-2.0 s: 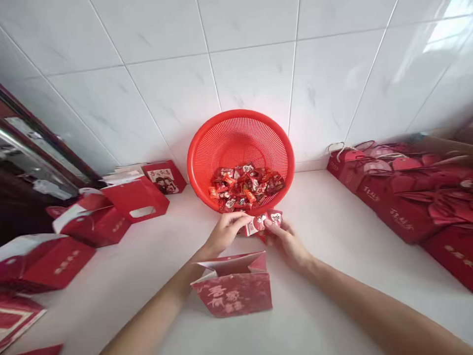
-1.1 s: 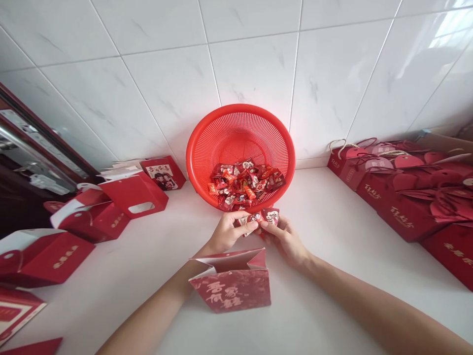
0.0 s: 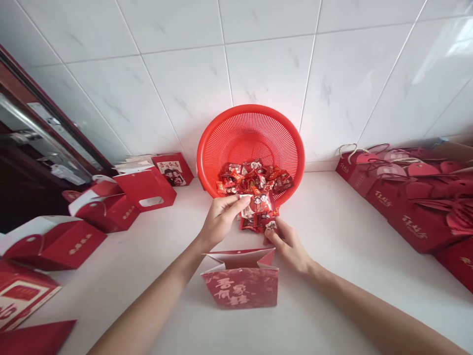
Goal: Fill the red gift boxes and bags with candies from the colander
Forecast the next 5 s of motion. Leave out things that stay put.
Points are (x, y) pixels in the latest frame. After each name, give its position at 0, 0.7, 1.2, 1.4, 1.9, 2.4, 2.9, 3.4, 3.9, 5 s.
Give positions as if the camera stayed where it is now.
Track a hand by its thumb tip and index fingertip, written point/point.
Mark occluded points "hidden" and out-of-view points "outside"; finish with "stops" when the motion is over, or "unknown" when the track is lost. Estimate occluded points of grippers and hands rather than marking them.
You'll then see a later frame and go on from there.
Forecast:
red and cream candy packet: (256, 205) (239, 183) (253, 164) (253, 166) (254, 170) (256, 169) (256, 167) (257, 169) (254, 168) (258, 165)
dark red packet with white label: (270, 225) (281, 177) (295, 154) (292, 153) (295, 156) (294, 155) (294, 157) (294, 158) (296, 159) (300, 171)
left hand: (252, 196)/(243, 215) (232, 170)/(220, 201) (246, 151)/(240, 180) (245, 152)/(233, 182) (246, 158)/(227, 189) (247, 158)/(229, 190) (250, 158)/(234, 188) (251, 158)/(248, 184) (266, 174)/(257, 155) (248, 157)/(257, 154)
right hand: (262, 231)/(268, 236) (253, 175)/(275, 195) (269, 153)/(287, 176) (267, 153)/(287, 175) (270, 157)/(286, 174) (272, 158)/(283, 174) (271, 157)/(285, 178) (272, 156)/(284, 175) (270, 158)/(282, 178) (268, 168)/(271, 168)

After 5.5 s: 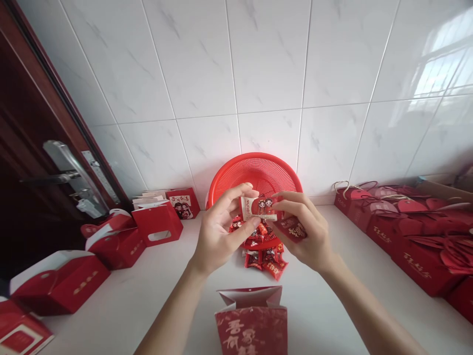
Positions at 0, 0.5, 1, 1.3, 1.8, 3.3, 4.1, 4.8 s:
red and cream candy packet: (258, 208) (263, 208) (264, 215) (262, 217) (283, 206) (285, 198) (279, 203) (276, 204)
dark red packet with white label: (293, 228) (300, 214) (292, 208) (287, 208) (305, 202) (311, 197) (307, 203) (303, 204)
left hand: (259, 217)/(253, 189) (264, 217)/(269, 211) (268, 205)/(266, 216) (266, 207)/(263, 210) (244, 216)/(250, 216) (250, 203)/(250, 204) (276, 200)/(275, 199) (271, 200)/(273, 210)
right hand: (274, 217)/(271, 210) (278, 209)/(276, 210) (274, 204)/(284, 219) (268, 206)/(281, 221) (288, 192)/(293, 199) (295, 187)/(298, 200) (288, 192)/(293, 208) (287, 192)/(292, 211)

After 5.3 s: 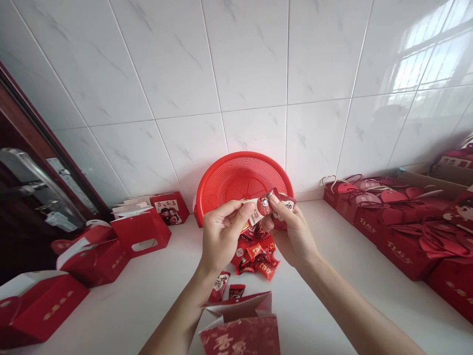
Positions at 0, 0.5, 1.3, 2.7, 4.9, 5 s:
red and cream candy packet: (260, 208) (259, 208) (260, 207) (261, 218) hidden hidden
left hand: (254, 204)/(257, 215) (253, 205)/(258, 214) (248, 203)/(253, 200) (246, 206)/(252, 211) (260, 226)/(260, 215) (267, 227)/(263, 210)
right hand: (269, 194)/(270, 209) (269, 196)/(272, 212) (268, 200)/(273, 209) (269, 206)/(275, 208) (434, 265)/(435, 261) (369, 262)/(367, 258)

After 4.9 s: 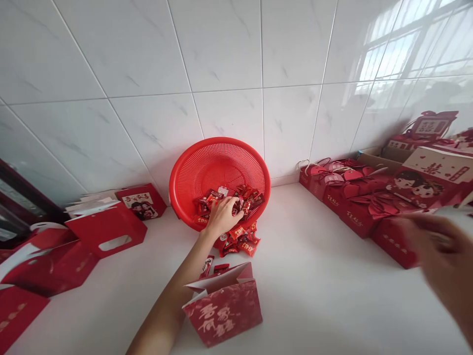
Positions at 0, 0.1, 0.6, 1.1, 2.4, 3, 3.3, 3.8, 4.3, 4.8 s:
dark red packet with white label: hidden hidden (276, 250) (278, 248) (272, 236) (273, 233) (273, 234) (272, 239) stops
dark red packet with cartoon print: hidden hidden hidden (241, 202) (254, 235) (263, 258) stops
left hand: (242, 212)/(241, 201) (248, 212)/(244, 196) (252, 210)/(250, 199) (243, 190)/(242, 200) (253, 218)/(249, 228) (250, 221)/(253, 218) (208, 212)/(212, 210) (215, 218)/(220, 202) (224, 197)/(223, 185) (225, 193)/(227, 191)
right hand: (375, 224)/(376, 222) (331, 228)/(330, 226) (261, 251)/(263, 248) (271, 246)/(270, 243) (266, 232)/(263, 229) (262, 233)/(263, 230) (261, 237)/(263, 233) (262, 239)/(262, 234) (262, 239)/(260, 236) (261, 241)/(259, 237)

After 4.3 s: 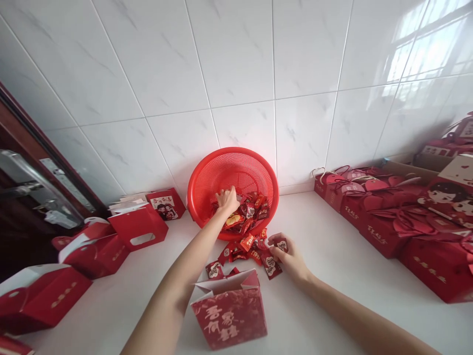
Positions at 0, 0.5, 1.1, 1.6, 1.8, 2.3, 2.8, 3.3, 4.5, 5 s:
dark red packet with white label: (279, 246) (279, 246) (280, 245) (286, 238) (287, 240) (287, 238) (282, 244) stops
pale pink candy packet: hidden (239, 201) (243, 194) (276, 226) (277, 227) (275, 227) (268, 235) (270, 240) (271, 248) (271, 248)
left hand: (237, 202)/(236, 191) (237, 199)/(240, 197) (240, 181)/(239, 180) (274, 203)/(269, 198) (263, 202)/(259, 199) (229, 208)/(234, 207) (225, 226)/(227, 210) (228, 207)/(234, 203) (227, 204)/(230, 191) (217, 200)/(227, 191)
right hand: (271, 248)/(270, 244) (270, 249)/(269, 245) (269, 246)/(270, 246) (269, 235)/(274, 234) (269, 235)/(273, 234) (271, 234)/(274, 236) (272, 243)/(269, 239) (274, 241)/(274, 235) (286, 244)/(286, 239) (282, 244)/(281, 243)

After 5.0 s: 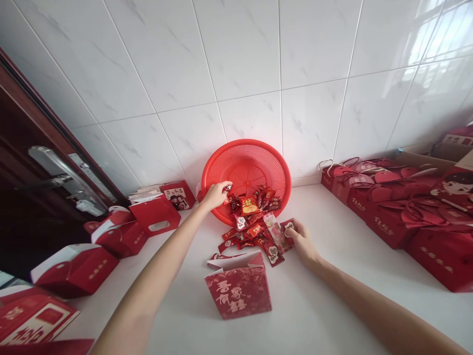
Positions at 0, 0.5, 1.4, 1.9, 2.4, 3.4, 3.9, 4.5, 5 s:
red and white wrapped candy: hidden hidden hidden hidden hidden hidden (265, 197) (249, 203) (253, 208)
left hand: (224, 192)/(233, 183) (230, 208)/(236, 211) (242, 204)/(239, 206) (245, 196)/(242, 197) (248, 193)/(248, 194) (268, 200)/(271, 199) (263, 203)/(270, 193) (246, 209)/(252, 203) (250, 209)/(256, 204)

